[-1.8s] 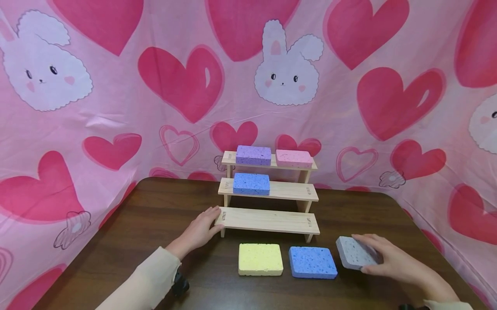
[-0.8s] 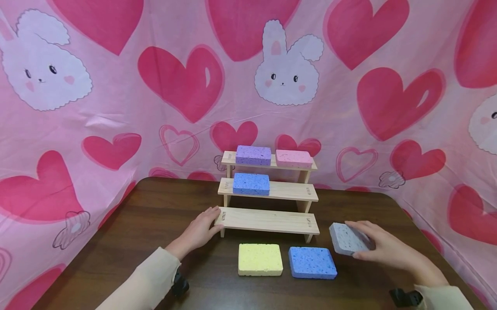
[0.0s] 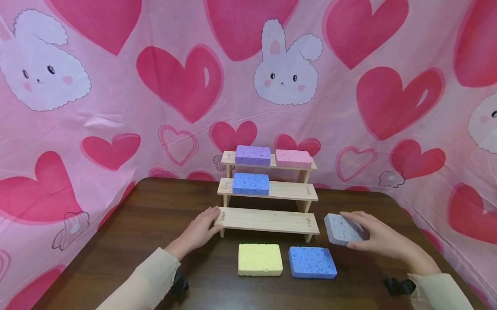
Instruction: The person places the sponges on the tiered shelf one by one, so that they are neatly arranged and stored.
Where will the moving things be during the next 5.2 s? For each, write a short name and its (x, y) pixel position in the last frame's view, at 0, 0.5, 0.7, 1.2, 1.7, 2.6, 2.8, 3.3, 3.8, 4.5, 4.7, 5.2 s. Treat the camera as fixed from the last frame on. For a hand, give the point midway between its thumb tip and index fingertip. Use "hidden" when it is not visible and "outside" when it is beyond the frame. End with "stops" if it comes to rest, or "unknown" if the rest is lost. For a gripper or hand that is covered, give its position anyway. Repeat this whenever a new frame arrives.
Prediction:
gray sponge: (346, 230) (341, 223) (340, 221) (335, 214) (330, 207) (315, 190) (313, 186) (307, 184) (301, 184) (295, 185) stops
right hand: (346, 232) (341, 225) (339, 222) (334, 216) (331, 208) (314, 190) (311, 186) (305, 184) (299, 183) (291, 185) stops

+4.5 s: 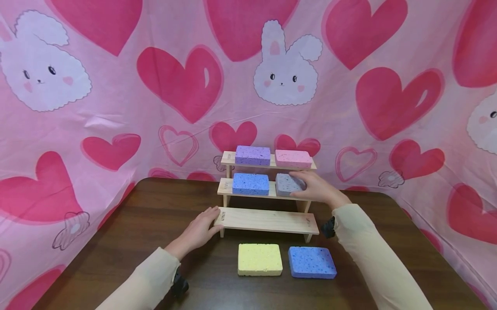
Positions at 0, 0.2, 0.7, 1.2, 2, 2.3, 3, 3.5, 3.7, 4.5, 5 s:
right hand: (290, 185) (289, 186) (289, 186) (289, 187) (290, 188) (293, 187) (304, 190) (313, 196) (315, 199) (320, 210) (321, 217)

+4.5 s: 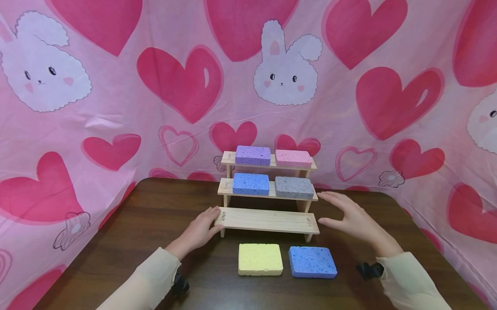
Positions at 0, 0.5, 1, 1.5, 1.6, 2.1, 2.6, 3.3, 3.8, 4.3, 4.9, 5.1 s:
right hand: (321, 210) (321, 217) (319, 226) (317, 235) (317, 237) (315, 247) (315, 252) (314, 260) (313, 264) stops

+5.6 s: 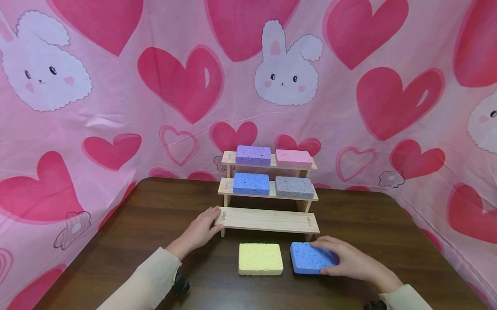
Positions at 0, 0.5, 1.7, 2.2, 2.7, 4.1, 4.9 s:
blue sponge: (315, 258) (313, 252) (303, 237) (297, 232) (292, 227) (264, 215) (254, 216)
right hand: (316, 261) (315, 254) (305, 239) (298, 234) (293, 229) (266, 217) (254, 218)

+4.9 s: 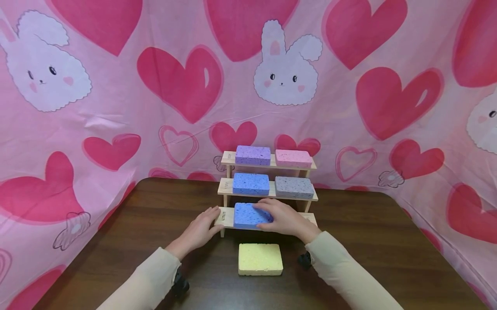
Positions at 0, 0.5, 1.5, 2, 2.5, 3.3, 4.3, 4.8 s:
right hand: (254, 218) (251, 219) (249, 218) (252, 218) (256, 218) (266, 226) (275, 239) (276, 246)

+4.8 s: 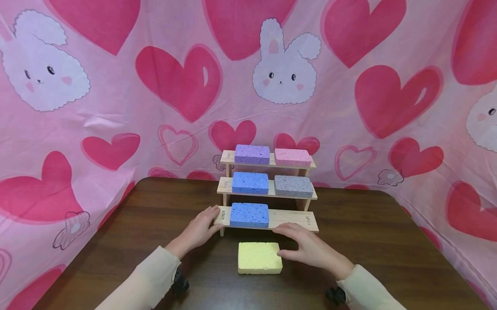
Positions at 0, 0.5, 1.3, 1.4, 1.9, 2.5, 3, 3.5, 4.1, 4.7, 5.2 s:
yellow sponge: (259, 257) (259, 257) (259, 257) (259, 257) (260, 258) (260, 258) (262, 257) (266, 253) (274, 242) (282, 231) (290, 222)

